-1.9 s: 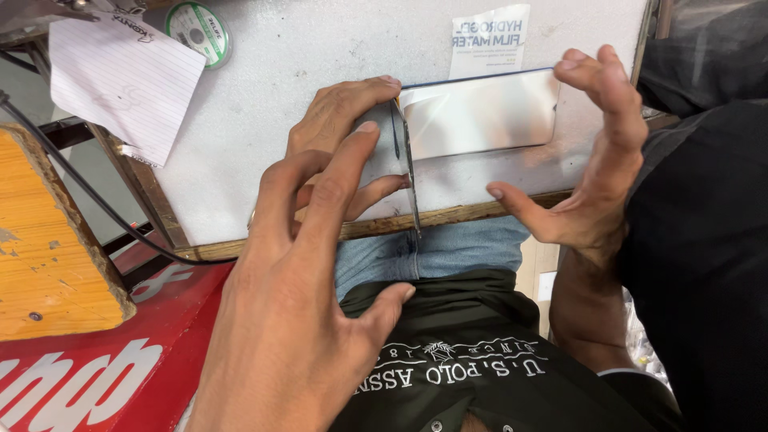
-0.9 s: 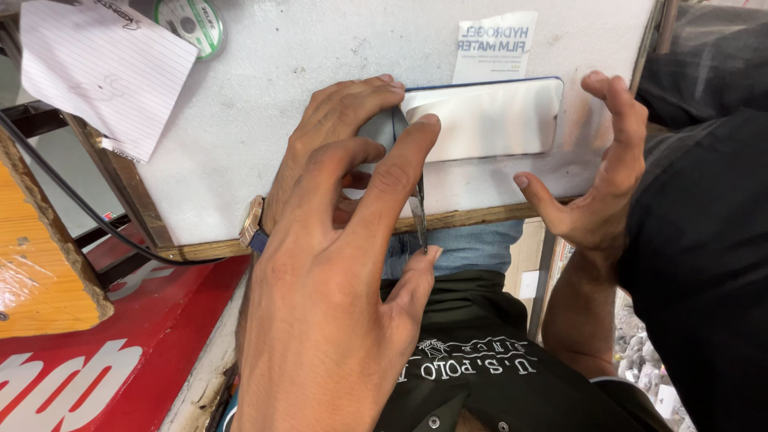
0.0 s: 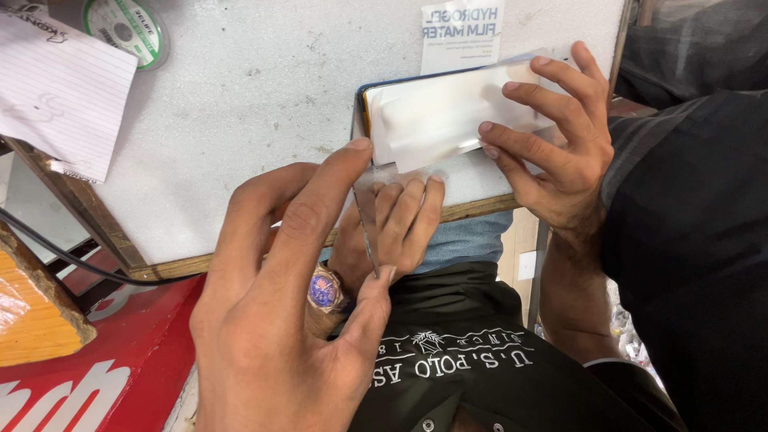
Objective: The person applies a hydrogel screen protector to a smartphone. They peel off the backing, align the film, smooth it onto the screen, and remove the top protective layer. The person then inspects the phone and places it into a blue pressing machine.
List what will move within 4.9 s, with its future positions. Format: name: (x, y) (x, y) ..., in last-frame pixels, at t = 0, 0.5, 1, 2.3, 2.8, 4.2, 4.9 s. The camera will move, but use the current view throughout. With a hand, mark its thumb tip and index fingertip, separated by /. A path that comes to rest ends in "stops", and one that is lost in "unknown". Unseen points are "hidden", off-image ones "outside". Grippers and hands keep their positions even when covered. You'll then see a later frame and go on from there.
cracked dark phone screen panel: (366, 198) (376, 194) (368, 177) (370, 181) (369, 175) (376, 168) (345, 180)
translucent phone-shaped film sheet: (462, 114) (513, 78) (681, 61) (649, 70) (600, 83) (476, 114) (477, 104)
left hand: (376, 278)/(357, 148) (390, 274)/(378, 141) (385, 268)/(359, 147) (389, 266)/(365, 139) (390, 268)/(360, 139) (391, 261)/(352, 146) (453, 170)/(454, 140)
right hand: (478, 147)/(484, 135) (536, 95)/(543, 86) (698, 112)/(696, 93) (682, 130)/(687, 108) (654, 125)/(659, 104) (512, 139)/(511, 121) (536, 122)/(552, 100)

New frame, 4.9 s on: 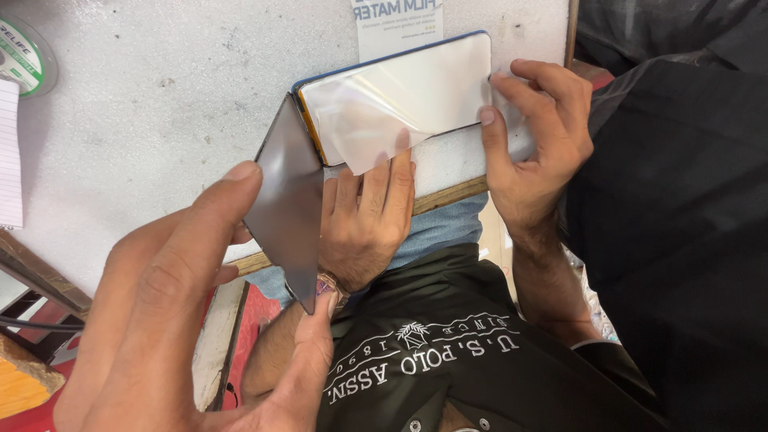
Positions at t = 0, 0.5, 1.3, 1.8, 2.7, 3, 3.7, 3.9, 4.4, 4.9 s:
cracked dark phone screen panel: (289, 198) (286, 199) (282, 203) (284, 204) (280, 209) (276, 210) (283, 207) (285, 206) (280, 207) (293, 202)
right hand: (483, 108)/(495, 83) (478, 106)/(501, 80) (491, 108)/(496, 92) (495, 115)/(494, 93) (489, 115)/(488, 95) (490, 114)/(488, 96) (478, 101)/(480, 76) (478, 102)/(482, 74) (481, 94)/(490, 62) (485, 96)/(488, 59)

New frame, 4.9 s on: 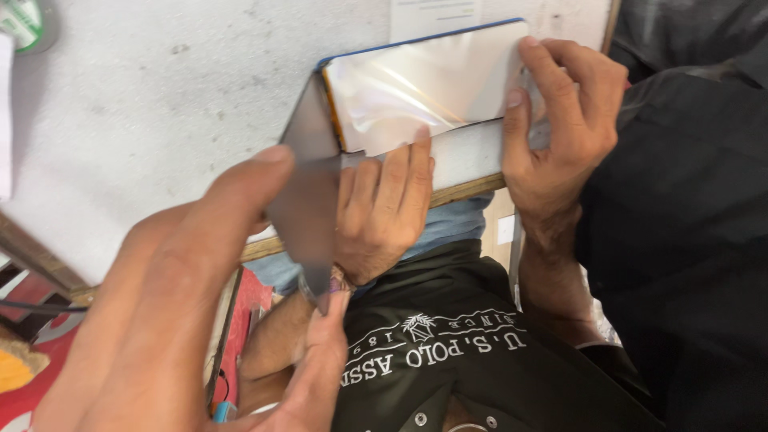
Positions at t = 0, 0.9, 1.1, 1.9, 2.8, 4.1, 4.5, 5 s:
cracked dark phone screen panel: (307, 186) (332, 192) (327, 193) (308, 213) (305, 211) (293, 213) (301, 208) (295, 204)
left hand: (418, 157)/(416, 129) (384, 135)/(371, 113) (384, 141)/(374, 108) (335, 305)/(291, 167) (367, 215)/(347, 88) (327, 305)/(276, 170) (328, 312)/(271, 165) (329, 295)/(261, 158)

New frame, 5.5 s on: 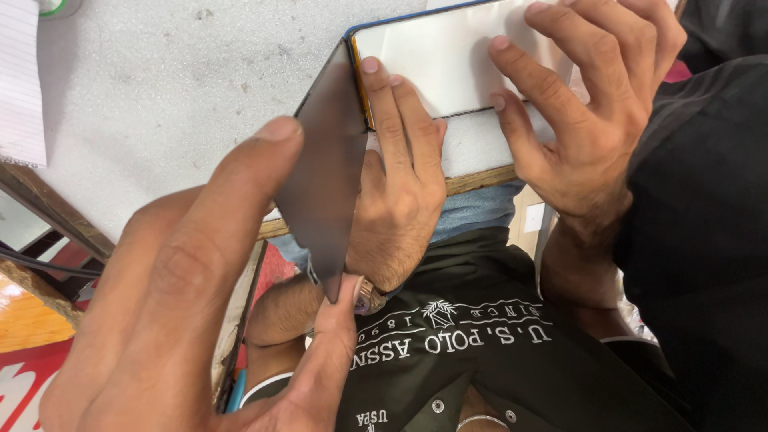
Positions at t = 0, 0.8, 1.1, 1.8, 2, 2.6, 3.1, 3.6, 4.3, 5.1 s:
cracked dark phone screen panel: (324, 168) (327, 172) (338, 166) (510, 91) (510, 72) (506, 60) (501, 53) (491, 58) stops
left hand: (352, 268)/(315, 120) (349, 265)/(299, 115) (356, 266)/(300, 109) (420, 144)/(409, 33) (424, 142)/(418, 30) (443, 121)/(443, 21) (442, 111)/(441, 21) (441, 109)/(434, 31) (440, 115)/(442, 28) (440, 121)/(445, 25)
right hand: (502, 96)/(493, 52) (518, 95)/(508, 52) (514, 98)/(502, 55) (483, 130)/(533, 34) (486, 131)/(537, 36) (580, 90)/(664, 10) (591, 83)/outside (594, 77)/outside (571, 82)/outside (582, 83)/outside

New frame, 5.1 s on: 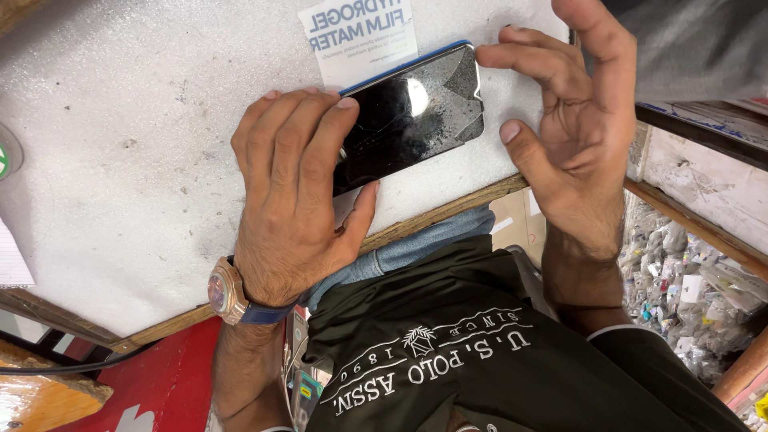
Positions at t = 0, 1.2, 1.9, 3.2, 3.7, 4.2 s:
cracked dark phone screen panel: (400, 121) (404, 122) (402, 121) (383, 182) (331, 244) (322, 263)
translucent phone-shaped film sheet: hidden hidden hidden (441, 172) (357, 263) (314, 283)
left hand: (376, 179)/(343, 111) (381, 181)/(354, 107) (381, 180)/(365, 109) (390, 223)/(331, 137) (364, 257)/(290, 170) (354, 264)/(273, 185)
right hand: (504, 117)/(568, 14) (512, 111)/(575, 11) (506, 111)/(566, 8) (454, 232)/(456, 55) (384, 318)/(333, 214) (350, 334)/(292, 245)

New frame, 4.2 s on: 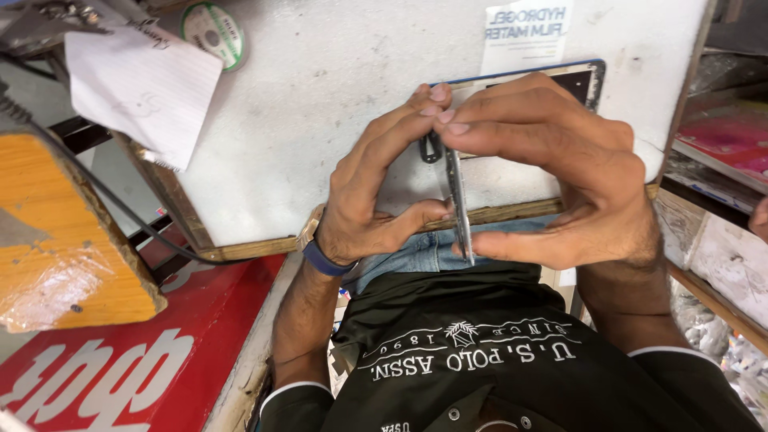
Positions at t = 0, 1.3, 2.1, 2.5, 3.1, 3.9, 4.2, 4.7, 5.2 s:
cracked dark phone screen panel: (454, 186) (426, 187) (430, 180) (419, 180) (427, 183) (420, 184) stops
translucent phone-shaped film sheet: (461, 186) (447, 179) (456, 175) (506, 154) (511, 158) (534, 149) (544, 139) (550, 146) (551, 139)
left hand: (457, 213)/(433, 116) (441, 219)/(413, 117) (445, 218)/(415, 113) (444, 213)/(411, 113) (451, 211)/(414, 115) (451, 214)/(410, 118) (446, 222)/(413, 122) (452, 209)/(405, 118) (442, 212)/(414, 122)
right hand: (466, 245)/(466, 143) (451, 252)/(465, 143) (459, 243)/(469, 122) (500, 211)/(556, 83) (496, 224)/(576, 98) (507, 203)/(576, 77) (527, 192)/(586, 60) (522, 191)/(611, 88) (535, 190)/(605, 67)

